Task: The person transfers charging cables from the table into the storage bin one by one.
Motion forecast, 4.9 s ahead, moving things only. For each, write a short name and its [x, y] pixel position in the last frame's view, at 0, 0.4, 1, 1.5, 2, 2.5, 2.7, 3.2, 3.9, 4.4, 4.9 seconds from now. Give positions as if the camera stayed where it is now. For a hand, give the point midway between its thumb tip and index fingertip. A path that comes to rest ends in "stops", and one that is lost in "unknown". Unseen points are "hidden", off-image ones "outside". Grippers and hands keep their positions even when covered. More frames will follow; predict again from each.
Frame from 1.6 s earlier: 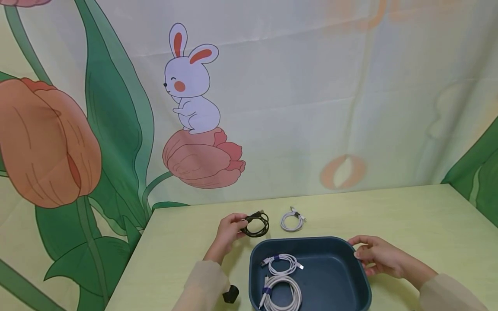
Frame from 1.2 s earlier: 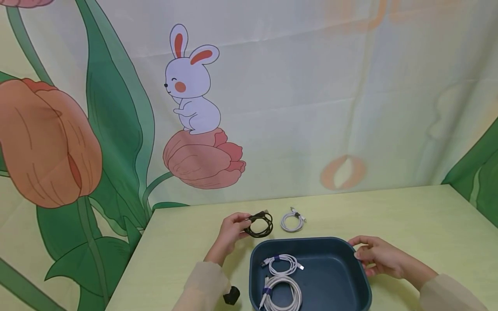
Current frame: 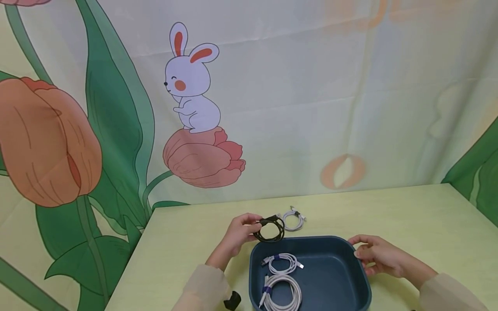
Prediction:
coiled black cable: [270, 229] [274, 234] [279, 240] [282, 245] [289, 254] [298, 264] [300, 267] [304, 272] [310, 280] [314, 286] [318, 290]
left hand: [255, 214] [258, 218] [263, 223] [267, 226] [273, 231] [281, 240] [283, 243] [286, 247] [292, 253] [297, 256] [301, 259]

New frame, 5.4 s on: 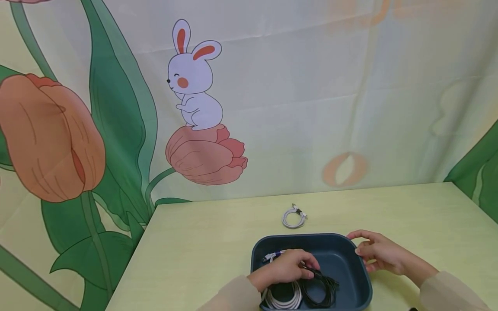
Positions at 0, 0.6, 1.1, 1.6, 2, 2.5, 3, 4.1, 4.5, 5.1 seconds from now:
left hand: [303, 259] [303, 263] [304, 263] [302, 264] [301, 264] [302, 264] [301, 260] [292, 248] [287, 246] [280, 244]

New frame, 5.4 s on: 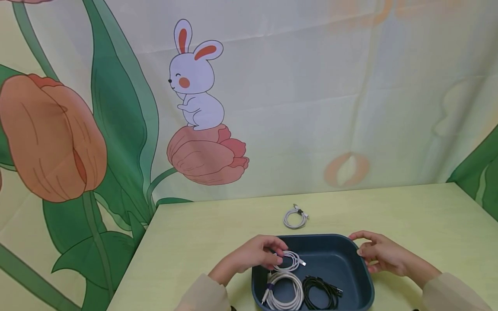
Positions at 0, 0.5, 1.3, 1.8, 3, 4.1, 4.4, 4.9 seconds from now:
left hand: [276, 244] [268, 242] [254, 243] stops
right hand: [335, 236] [335, 235] [335, 235] [335, 235] [335, 236] [336, 231] [333, 225] [328, 219]

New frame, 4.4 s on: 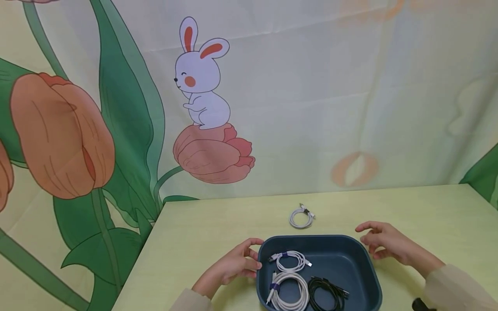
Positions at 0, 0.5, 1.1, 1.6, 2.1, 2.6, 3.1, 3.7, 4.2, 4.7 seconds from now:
right hand: [340, 226] [335, 219] [328, 214] [324, 208] [319, 205] [314, 207] [311, 209] [305, 211] [301, 212] [299, 213]

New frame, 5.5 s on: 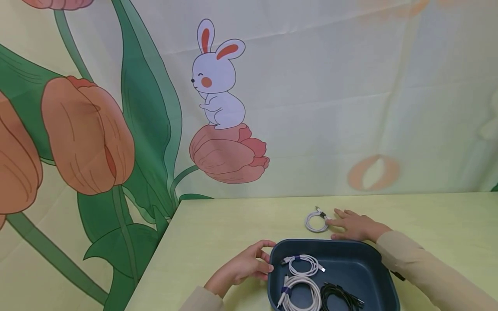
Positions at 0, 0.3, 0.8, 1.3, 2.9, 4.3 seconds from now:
coiled white cable with black strap: [317, 221] [323, 222] [333, 222] [334, 222] [337, 226] [347, 230]
right hand: [314, 222] [318, 221] [325, 221] [326, 211] [328, 216] [334, 217]

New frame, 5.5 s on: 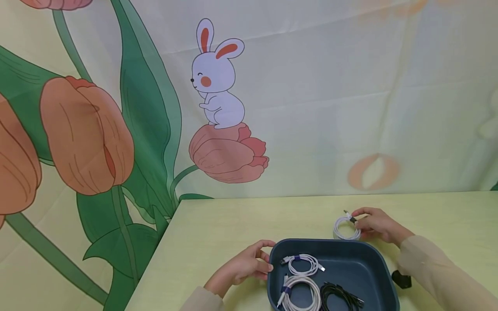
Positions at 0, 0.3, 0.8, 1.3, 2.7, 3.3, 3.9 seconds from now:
coiled white cable with black strap: [347, 227] [349, 225] [350, 223] [352, 221] [355, 224] [356, 231] [353, 240]

